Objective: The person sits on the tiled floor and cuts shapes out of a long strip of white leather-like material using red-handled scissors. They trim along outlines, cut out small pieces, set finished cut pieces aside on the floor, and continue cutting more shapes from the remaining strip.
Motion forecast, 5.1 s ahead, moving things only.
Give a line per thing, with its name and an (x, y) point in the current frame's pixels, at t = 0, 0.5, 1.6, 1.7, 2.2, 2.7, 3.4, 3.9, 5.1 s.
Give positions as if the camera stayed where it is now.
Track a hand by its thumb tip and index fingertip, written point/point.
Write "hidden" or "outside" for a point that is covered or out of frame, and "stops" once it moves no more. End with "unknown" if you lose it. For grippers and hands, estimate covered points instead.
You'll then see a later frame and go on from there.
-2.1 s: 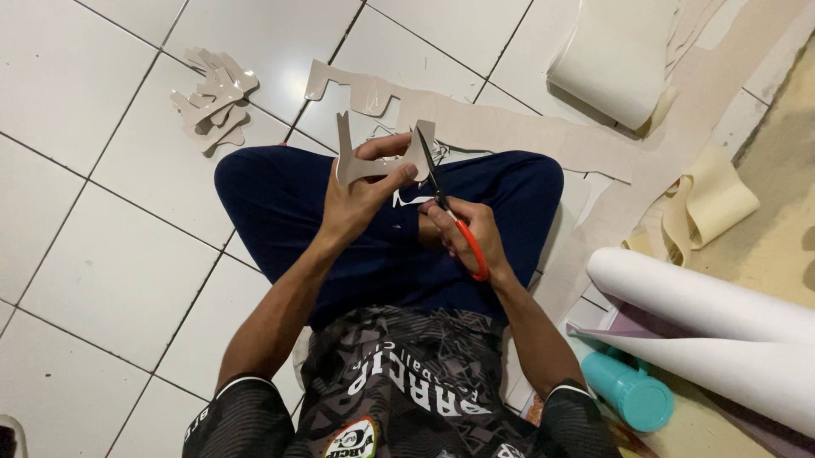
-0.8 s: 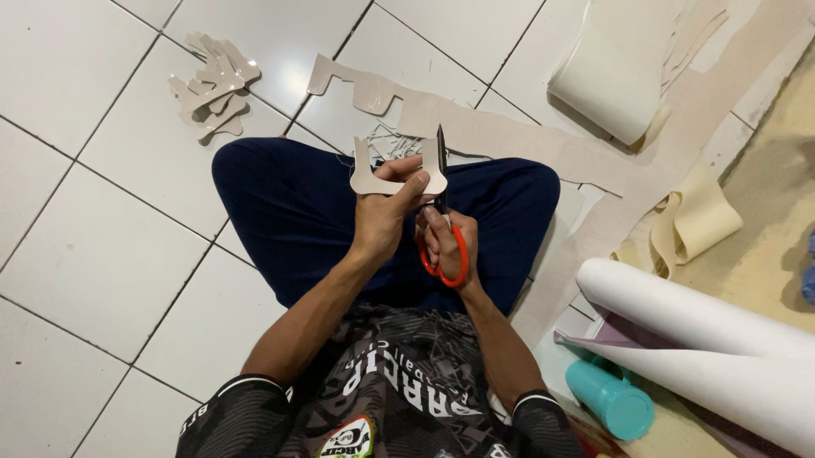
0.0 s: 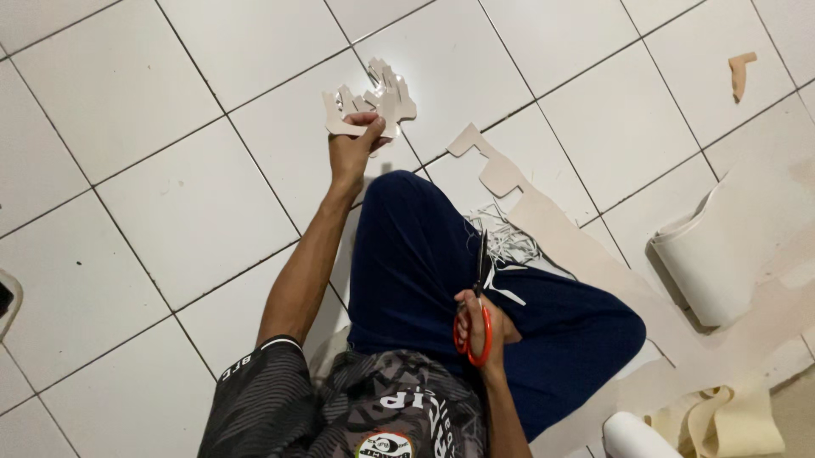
red-handled scissors: (478, 300) (463, 291) (527, 279) (533, 276) (570, 315) (564, 340) (546, 306) (537, 301) (516, 296)
U-shaped leather piece: (357, 129) (376, 113) stops
long pale leather strip: (560, 239) (560, 239) (555, 237) (558, 235) (606, 277) (616, 282) (596, 262) (591, 260) (585, 252)
left hand: (382, 110)/(377, 108) (397, 140)/(395, 138) (502, 183)/(490, 157) (517, 180)/(513, 157) (559, 294)/(586, 276) (550, 316)/(578, 304) (534, 262)/(555, 244) (533, 256)/(551, 237) (532, 243)/(538, 217)
right hand: (471, 292)/(457, 300) (451, 283)/(444, 297) (520, 257)/(509, 272) (527, 257)/(511, 272) (571, 301)/(548, 304) (558, 319)/(541, 331) (537, 292)/(524, 301) (528, 285)/(516, 296) (516, 294)/(497, 288)

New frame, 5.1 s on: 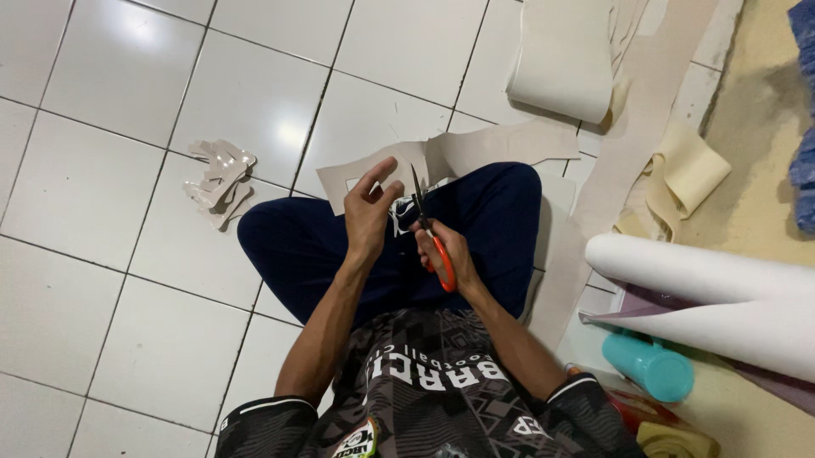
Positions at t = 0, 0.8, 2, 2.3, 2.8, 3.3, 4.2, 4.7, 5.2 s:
long pale leather strip: (448, 154) (449, 154) (460, 169) stops
U-shaped leather piece: hidden hidden (346, 170) (332, 157) (337, 161) (362, 130) (390, 148) (390, 153) (416, 176)
left hand: (399, 184)/(392, 159) (407, 204)/(400, 180) (380, 188)/(375, 176) (372, 175)/(364, 161) (381, 181)/(372, 166) (361, 171)/(339, 135) (381, 189)/(370, 147) (369, 180)/(372, 162) (393, 203)/(396, 187)

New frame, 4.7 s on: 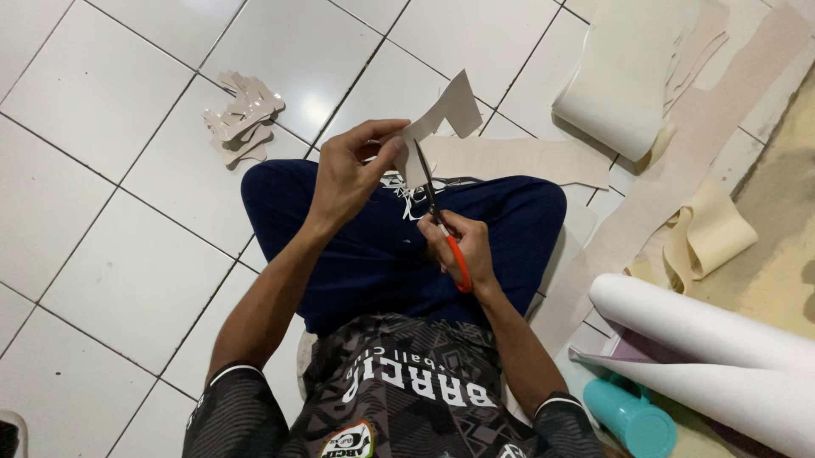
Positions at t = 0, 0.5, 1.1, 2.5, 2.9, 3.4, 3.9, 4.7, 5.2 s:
red-handled scissors: (438, 219) (450, 222) (452, 222) (452, 231) (460, 243) (451, 215) stops
U-shaped leather piece: (429, 122) (449, 152) (437, 146) (434, 164) (441, 185) (441, 205) (458, 208) (485, 190) (396, 214)
left hand: (400, 144)/(408, 127) (418, 174)/(425, 159) (425, 176)/(426, 170) (428, 165)/(427, 135) (438, 182)/(435, 151) (425, 168)/(431, 151) (424, 174)/(423, 158) (428, 175)/(426, 163) (413, 162)/(407, 156)
right hand: (424, 223)/(421, 229) (434, 222)/(419, 222) (437, 216)/(421, 225) (434, 223)/(426, 227) (440, 223)/(430, 227) (433, 223)/(421, 212) (442, 221)/(423, 224) (441, 215)/(434, 230) (442, 226)/(438, 223)

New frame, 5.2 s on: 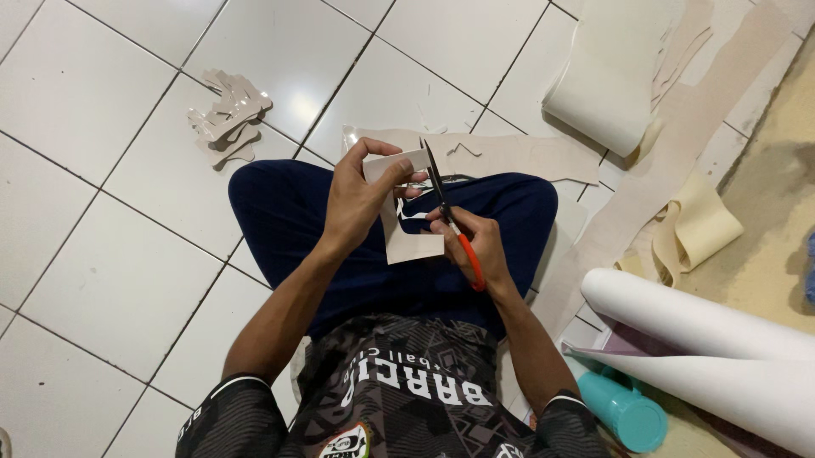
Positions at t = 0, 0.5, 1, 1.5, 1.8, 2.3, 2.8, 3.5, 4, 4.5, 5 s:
red-handled scissors: (448, 214) (456, 215) (451, 221) (485, 203) (486, 201) (425, 215) (429, 214) (442, 222) (439, 221) (446, 218) (442, 215)
U-shaped leather piece: (388, 214) (379, 215) (377, 214) (408, 255) (394, 224) (343, 148) (353, 154) (381, 185) (391, 194) (384, 186) (381, 180)
left hand: (405, 160)/(399, 155) (409, 168)/(406, 157) (419, 182)/(418, 171) (433, 203)/(435, 201) (438, 204)/(434, 191) (392, 160)/(374, 116) (403, 167)/(386, 124) (413, 185)/(409, 170) (417, 185)/(410, 171) (419, 188)/(416, 169) (414, 189)/(416, 168)
right hand: (436, 224)/(431, 221) (440, 223)/(434, 228) (446, 226)/(430, 232) (463, 211)/(455, 206) (450, 201)/(460, 190) (417, 224)/(407, 214) (420, 221)/(409, 221) (427, 223)/(413, 213) (425, 222)/(412, 226) (435, 219)/(424, 224) (428, 224)/(424, 208)

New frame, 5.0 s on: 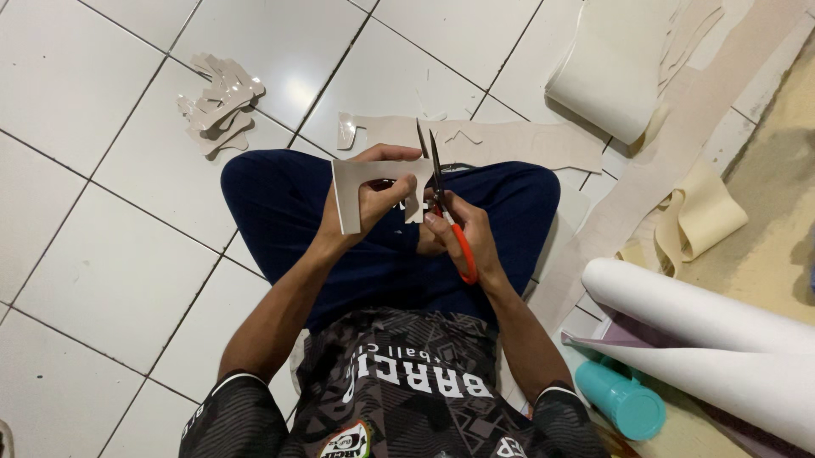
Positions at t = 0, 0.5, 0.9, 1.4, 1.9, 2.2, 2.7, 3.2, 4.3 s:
red-handled scissors: (442, 206) (440, 207) (438, 209) (438, 215) (437, 210) (439, 217) (445, 223) (442, 227) (442, 213)
U-shaped leather piece: (378, 170) (375, 168) (378, 134) (409, 130) (415, 145) (415, 147) (424, 170) (418, 195) (422, 221)
left hand: (413, 181)/(415, 158) (424, 183)/(415, 164) (414, 179)/(399, 149) (403, 169)/(401, 144) (411, 175)/(408, 168) (416, 178)/(407, 163) (419, 183)/(414, 152) (407, 163)/(398, 140) (420, 188)/(409, 152)
right hand: (427, 216)/(423, 199) (426, 212)/(419, 203) (426, 215)/(414, 213) (425, 223)/(421, 225) (425, 217)/(413, 220) (426, 222)/(418, 234) (424, 218)/(418, 224) (423, 227)/(414, 226) (431, 217)/(420, 211)

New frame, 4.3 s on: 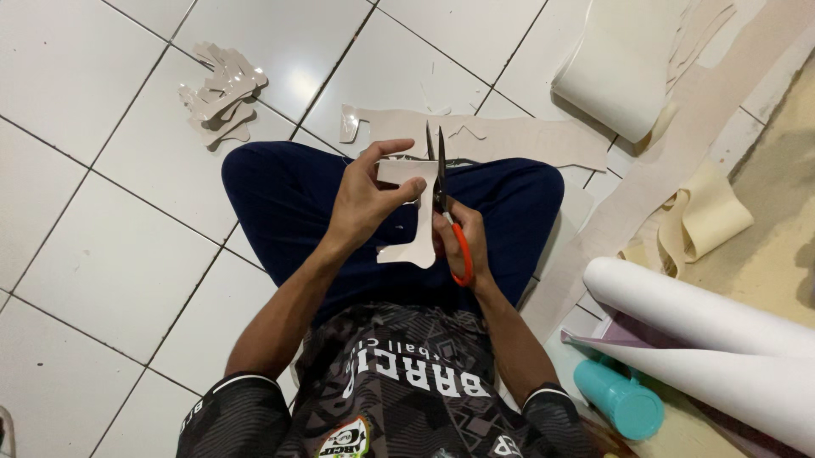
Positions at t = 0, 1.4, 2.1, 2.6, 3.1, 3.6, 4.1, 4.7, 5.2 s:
red-handled scissors: (444, 209) (434, 205) (438, 207) (441, 210) (430, 204) (409, 210) (433, 202) (469, 227) (482, 240)
long pale leather strip: (478, 137) (478, 137) (478, 137) (478, 137) (478, 137) (478, 137) (478, 137) (478, 137) (532, 97)
U-shaped leather piece: (424, 216) (371, 179) (380, 175) (387, 187) (360, 186) (217, 102) (220, 88) stops
left hand: (423, 183)/(413, 147) (405, 171)/(394, 141) (409, 174)/(411, 159) (414, 175)/(416, 159) (389, 170)/(385, 151) (236, 76)/(250, 92) (318, 104)/(312, 94) (416, 119)/(414, 129) (525, 99)/(524, 97)
right hand: (433, 212)/(423, 207) (421, 206)/(408, 209) (428, 214)/(411, 211) (431, 211)/(416, 220) (416, 205)/(410, 210) (393, 211)/(393, 202) (416, 200)/(431, 184) (455, 224)/(459, 225) (471, 235)/(467, 242)

